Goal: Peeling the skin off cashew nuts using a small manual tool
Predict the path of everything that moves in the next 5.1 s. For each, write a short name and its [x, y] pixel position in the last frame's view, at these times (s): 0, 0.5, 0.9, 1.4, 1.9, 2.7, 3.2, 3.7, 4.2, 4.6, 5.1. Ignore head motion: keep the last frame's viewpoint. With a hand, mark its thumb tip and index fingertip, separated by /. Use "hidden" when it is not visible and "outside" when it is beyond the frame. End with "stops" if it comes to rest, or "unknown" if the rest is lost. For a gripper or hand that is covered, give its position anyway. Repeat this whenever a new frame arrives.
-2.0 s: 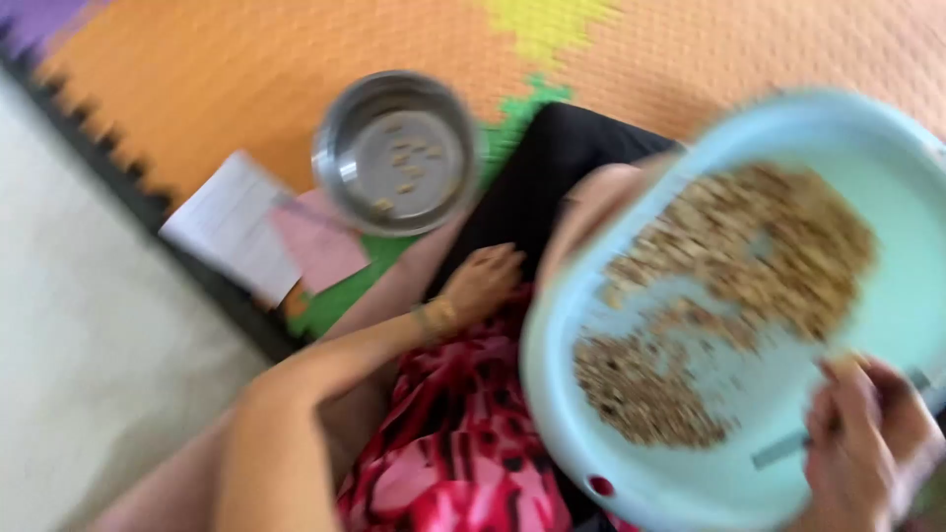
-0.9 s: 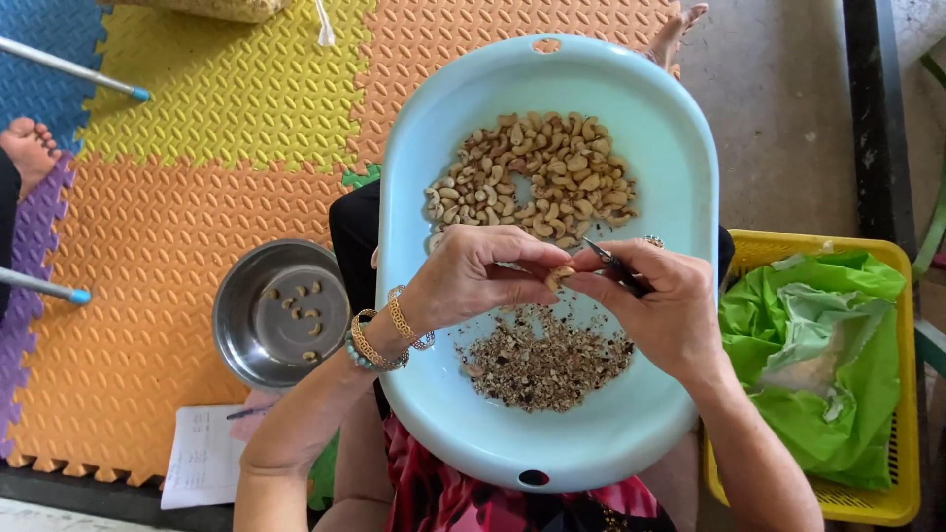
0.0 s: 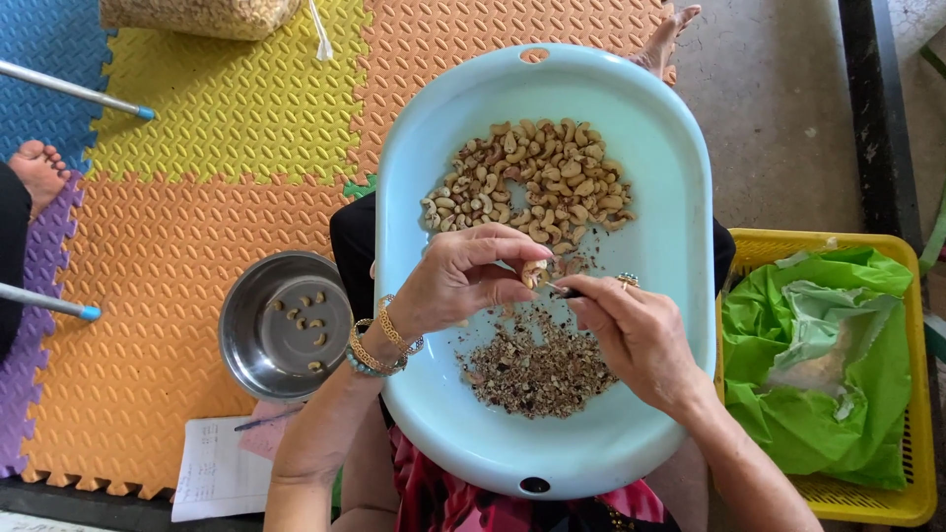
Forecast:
small black-handled peeling knife: [599, 300] [607, 314] [606, 313] [605, 311] [607, 309] [623, 308] [605, 305] [604, 305] [609, 304] stops
left hand: [530, 296]/[541, 253] [528, 299]/[539, 258] [523, 300]/[535, 259] [523, 302]/[529, 258] stops

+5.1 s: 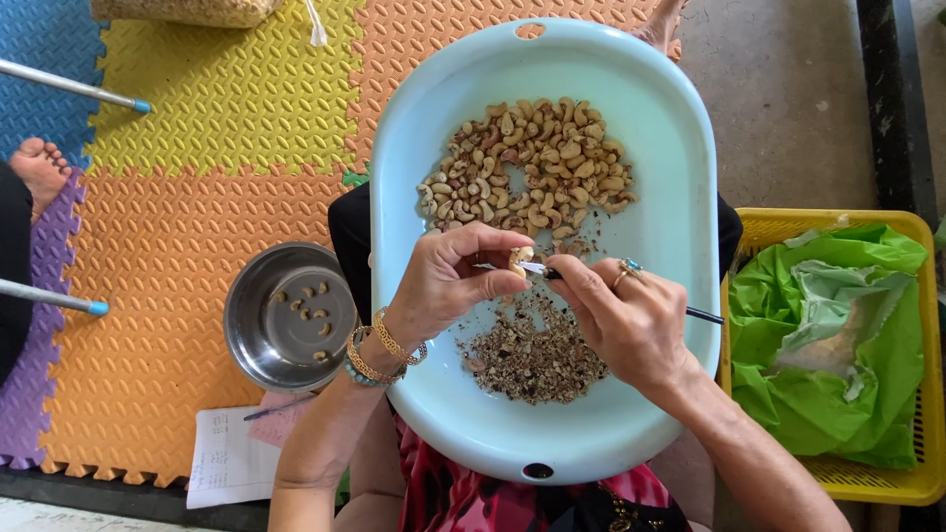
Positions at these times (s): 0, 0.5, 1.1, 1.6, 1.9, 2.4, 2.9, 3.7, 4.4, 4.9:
small black-handled peeling knife: [613, 290] [636, 292] [604, 295] [611, 293] [628, 297] [620, 288] stops
right hand: [565, 274]/[555, 255] [585, 265]/[571, 247] [564, 282]/[549, 271] [561, 282]/[552, 265] [569, 274]/[560, 260] [576, 274]/[559, 255] [572, 274]/[556, 262] [572, 272]/[558, 254] [568, 277]/[554, 264] [565, 279]/[554, 263]

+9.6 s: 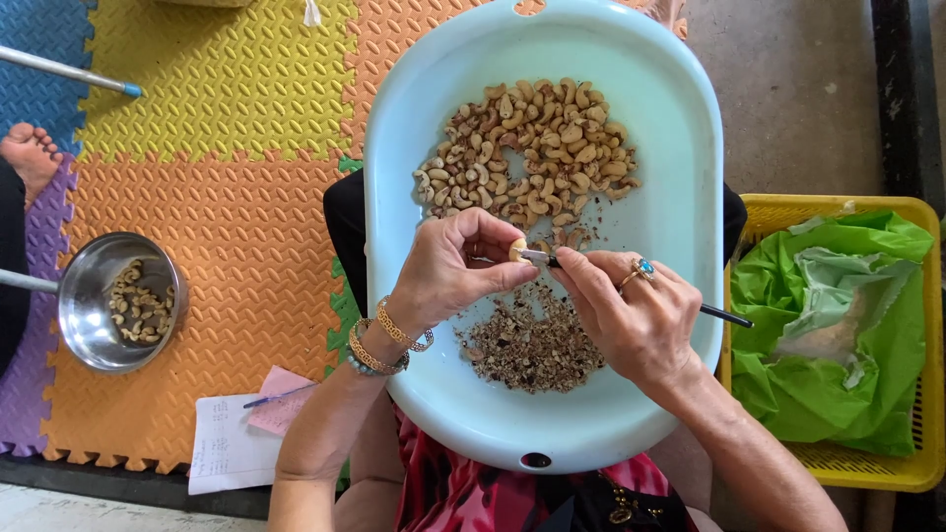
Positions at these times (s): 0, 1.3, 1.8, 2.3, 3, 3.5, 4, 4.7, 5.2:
small black-handled peeling knife: [633, 287] [630, 268] [737, 266] [704, 271] [658, 288] [639, 278] [632, 283] [647, 289] [648, 291]
cashew nut: [517, 250] [477, 242] hidden hidden hidden hidden hidden hidden hidden
left hand: [530, 276]/[519, 243] [479, 206]/[506, 203] [310, 264]/[317, 261] [179, 210]/[139, 182] [549, 220]/[545, 217] [550, 252]/[558, 229] [556, 276]/[566, 237] [541, 275]/[547, 226] [541, 275]/[548, 226]
right hand: [575, 268]/[565, 252] [595, 246]/[592, 236] [714, 251]/[725, 238] [669, 244]/[680, 231] [615, 261]/[614, 251] [601, 258]/[600, 245] [591, 262]/[583, 252] [598, 276]/[587, 258] [597, 277]/[582, 260]

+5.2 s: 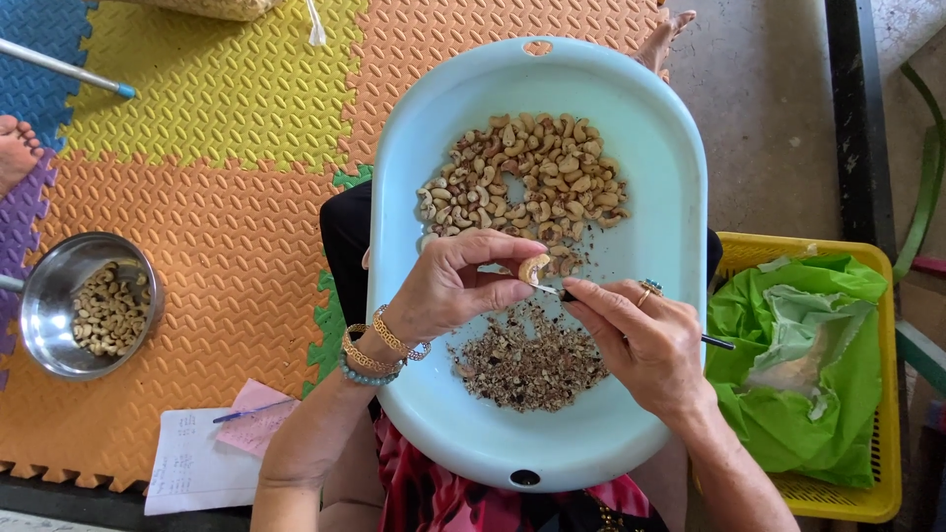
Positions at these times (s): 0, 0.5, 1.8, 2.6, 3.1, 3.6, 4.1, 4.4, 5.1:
left hand: [528, 293]/[537, 247] [527, 294]/[536, 248] [525, 298]/[523, 258] [529, 295]/[522, 256] [528, 293]/[519, 256] [530, 295]/[519, 256] [528, 300]/[520, 265] [526, 290]/[522, 251] [515, 285]/[520, 243]
right hand: [580, 298]/[568, 281] [578, 296]/[567, 281] [571, 294]/[562, 279] [566, 289]/[561, 277] [572, 288]/[561, 275] [566, 285]/[556, 273] [584, 276]/[570, 266] [567, 289]/[559, 277] [569, 296]/[559, 280]

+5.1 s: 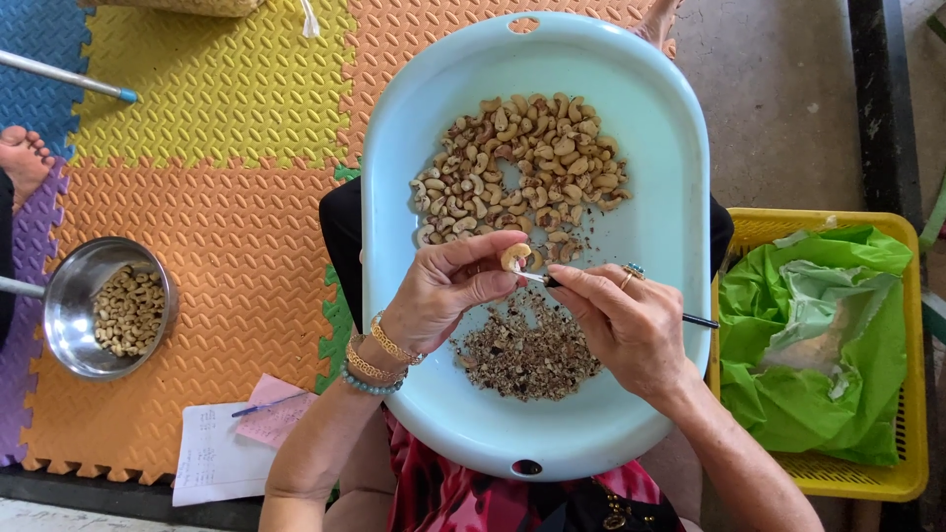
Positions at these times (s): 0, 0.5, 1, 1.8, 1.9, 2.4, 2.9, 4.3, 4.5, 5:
small black-handled peeling knife: [610, 297] [612, 299] [614, 297] [628, 303] [630, 304] [649, 303] [614, 294] [623, 289] [616, 292] [612, 299]
left hand: [508, 276]/[513, 232] [510, 283]/[508, 238] [512, 284]/[512, 246] [517, 285]/[512, 247] [516, 284]/[512, 246] [517, 287]/[512, 249] [513, 283]/[513, 243] [508, 276]/[511, 245] [500, 273]/[511, 247] [494, 263]/[511, 241]
right hand: [564, 285]/[552, 269] [563, 285]/[551, 271] [561, 284]/[552, 272] [570, 276]/[555, 264] [569, 276]/[553, 264] [584, 270]/[565, 262] [563, 275]/[560, 266] [572, 269]/[569, 256] [565, 274]/[562, 262] [560, 285]/[552, 270]

